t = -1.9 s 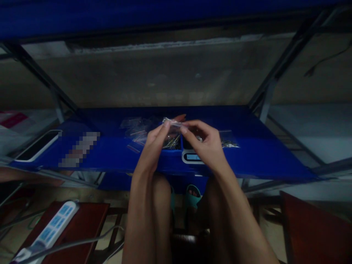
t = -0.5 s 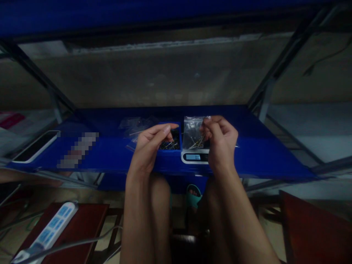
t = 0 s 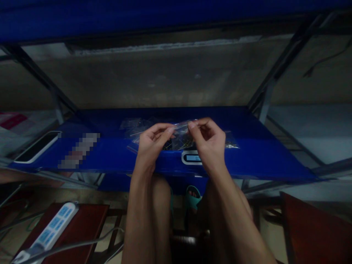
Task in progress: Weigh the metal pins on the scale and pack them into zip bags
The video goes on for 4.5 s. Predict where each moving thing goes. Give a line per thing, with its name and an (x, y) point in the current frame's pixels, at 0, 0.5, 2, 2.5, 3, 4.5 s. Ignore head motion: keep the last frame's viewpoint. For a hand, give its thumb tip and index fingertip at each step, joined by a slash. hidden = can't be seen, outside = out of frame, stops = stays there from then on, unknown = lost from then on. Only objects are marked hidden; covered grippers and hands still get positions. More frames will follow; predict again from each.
clear zip bag of metal pins: (182, 135) (179, 139) (177, 135) (145, 129) (178, 128) (230, 139)
left hand: (174, 125)/(174, 126) (177, 128)/(174, 130) (171, 123)/(168, 126) (134, 119)/(131, 125) (158, 115)/(168, 118) (146, 125)/(153, 127)
right hand: (189, 122)/(192, 127) (181, 128)/(183, 131) (183, 124)/(182, 126) (213, 118)/(215, 124) (189, 131)/(187, 133) (170, 142)/(165, 140)

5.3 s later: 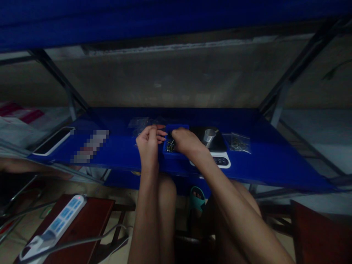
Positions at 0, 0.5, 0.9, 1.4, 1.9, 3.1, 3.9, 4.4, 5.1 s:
small bunch of metal pins: (173, 140) (173, 139) (179, 135) (182, 125) (179, 129) (176, 134) (173, 131) stops
left hand: (157, 124)/(163, 128) (160, 125)/(164, 128) (173, 132)/(176, 129) (178, 135)/(180, 132) (180, 134)/(179, 135) (174, 129)/(169, 130) (167, 127)/(166, 128) (171, 127)/(169, 129) (172, 126)/(168, 127)
right hand: (178, 141)/(172, 139) (178, 142)/(175, 140) (180, 136)/(178, 133) (180, 129)/(181, 127) (177, 131)/(178, 129) (173, 135)/(174, 135) (173, 130)/(175, 127) (172, 128)/(175, 126) (171, 127)/(174, 127)

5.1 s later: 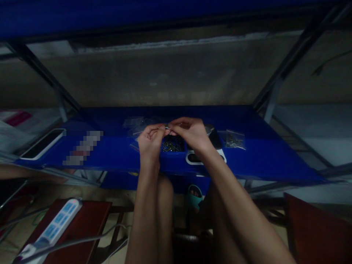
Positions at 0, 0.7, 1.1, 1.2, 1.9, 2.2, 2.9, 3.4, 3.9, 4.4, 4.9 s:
small bunch of metal pins: (168, 128) (171, 127) (169, 128) (169, 128) (170, 128) (170, 129) (164, 126) (168, 126) (169, 125) (209, 133) hidden
left hand: (167, 125)/(163, 126) (170, 125)/(166, 125) (170, 125)/(165, 125) (170, 125)/(165, 125) (161, 117)/(167, 129) (167, 120)/(171, 142) (163, 118)/(162, 138) (168, 118)/(166, 138) (170, 118)/(168, 138) (166, 125)/(167, 138) (164, 125)/(165, 139)
right hand: (166, 126)/(169, 125) (167, 119)/(171, 122) (163, 120)/(169, 124) (163, 120)/(170, 123) (167, 121)/(173, 124) (165, 125)/(171, 127) (169, 115)/(170, 128) (165, 116)/(175, 133) (167, 115)/(171, 132) (212, 116)/(210, 124) (204, 122)/(210, 130)

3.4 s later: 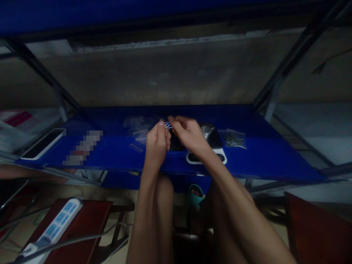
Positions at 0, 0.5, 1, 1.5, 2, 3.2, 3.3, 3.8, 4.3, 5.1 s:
small bunch of metal pins: (168, 125) (169, 125) (209, 132) hidden hidden hidden hidden hidden hidden hidden
left hand: (167, 117)/(166, 137) (170, 118)/(168, 138) (166, 124)/(167, 138) (164, 124)/(165, 138) (152, 122)/(156, 133) (166, 125)/(162, 124) (171, 127)/(167, 128) (171, 127)/(170, 131) (175, 126)/(169, 128) (164, 121)/(158, 126)
right hand: (165, 115)/(175, 133) (166, 114)/(171, 131) (212, 115)/(210, 123) (204, 121)/(210, 129) (178, 130)/(177, 128) (178, 138)/(171, 137) (179, 138)/(171, 137) (177, 134)/(171, 133) (174, 135)/(172, 132) (175, 129)/(174, 125)

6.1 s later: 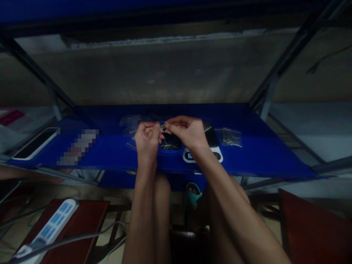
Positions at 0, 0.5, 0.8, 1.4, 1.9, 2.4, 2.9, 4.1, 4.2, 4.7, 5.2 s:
small bunch of metal pins: (163, 127) (162, 128) (163, 128) (161, 129) (163, 128) (164, 127) (164, 128) (199, 130) hidden hidden hidden
left hand: (163, 120)/(156, 126) (161, 121)/(155, 126) (161, 121)/(156, 126) (158, 121)/(154, 126) (162, 122)/(156, 126) (163, 121)/(158, 126) (165, 120)/(158, 125) (162, 122)/(162, 126) (161, 121)/(161, 126) (157, 120)/(159, 126) (154, 121)/(155, 125)
right hand: (161, 125)/(166, 123) (166, 118)/(167, 122) (159, 123)/(167, 125) (162, 124)/(164, 120) (163, 122)/(164, 120) (162, 118)/(165, 121) (163, 122)/(166, 128) (203, 123)/(201, 123) (203, 118)/(201, 119) (168, 137)/(164, 134) (172, 137)/(168, 136)

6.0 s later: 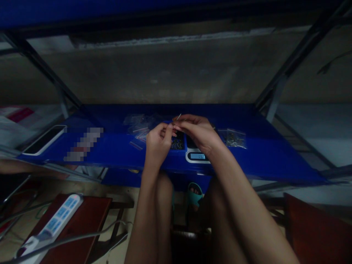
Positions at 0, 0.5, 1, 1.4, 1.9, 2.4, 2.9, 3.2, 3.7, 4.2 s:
small bunch of metal pins: (177, 122) (173, 122) (169, 127) (170, 126) (172, 126) (171, 123) (168, 126) (172, 126) (169, 125) (173, 121)
left hand: (174, 124)/(176, 131) (171, 122)/(171, 133) (169, 124)/(168, 133) (172, 121)/(167, 132) (173, 119)/(168, 136) (168, 116)/(165, 135) (165, 117)/(162, 135) (172, 118)/(169, 137) (167, 117)/(165, 134) (166, 119)/(167, 132)
right hand: (175, 123)/(177, 120) (170, 125)/(173, 121) (170, 124)/(171, 124) (172, 121)/(173, 117) (171, 121)/(169, 119) (170, 116)/(168, 109) (168, 111)/(166, 115) (167, 110)/(167, 122) (165, 119)/(170, 124) (177, 114)/(180, 119)

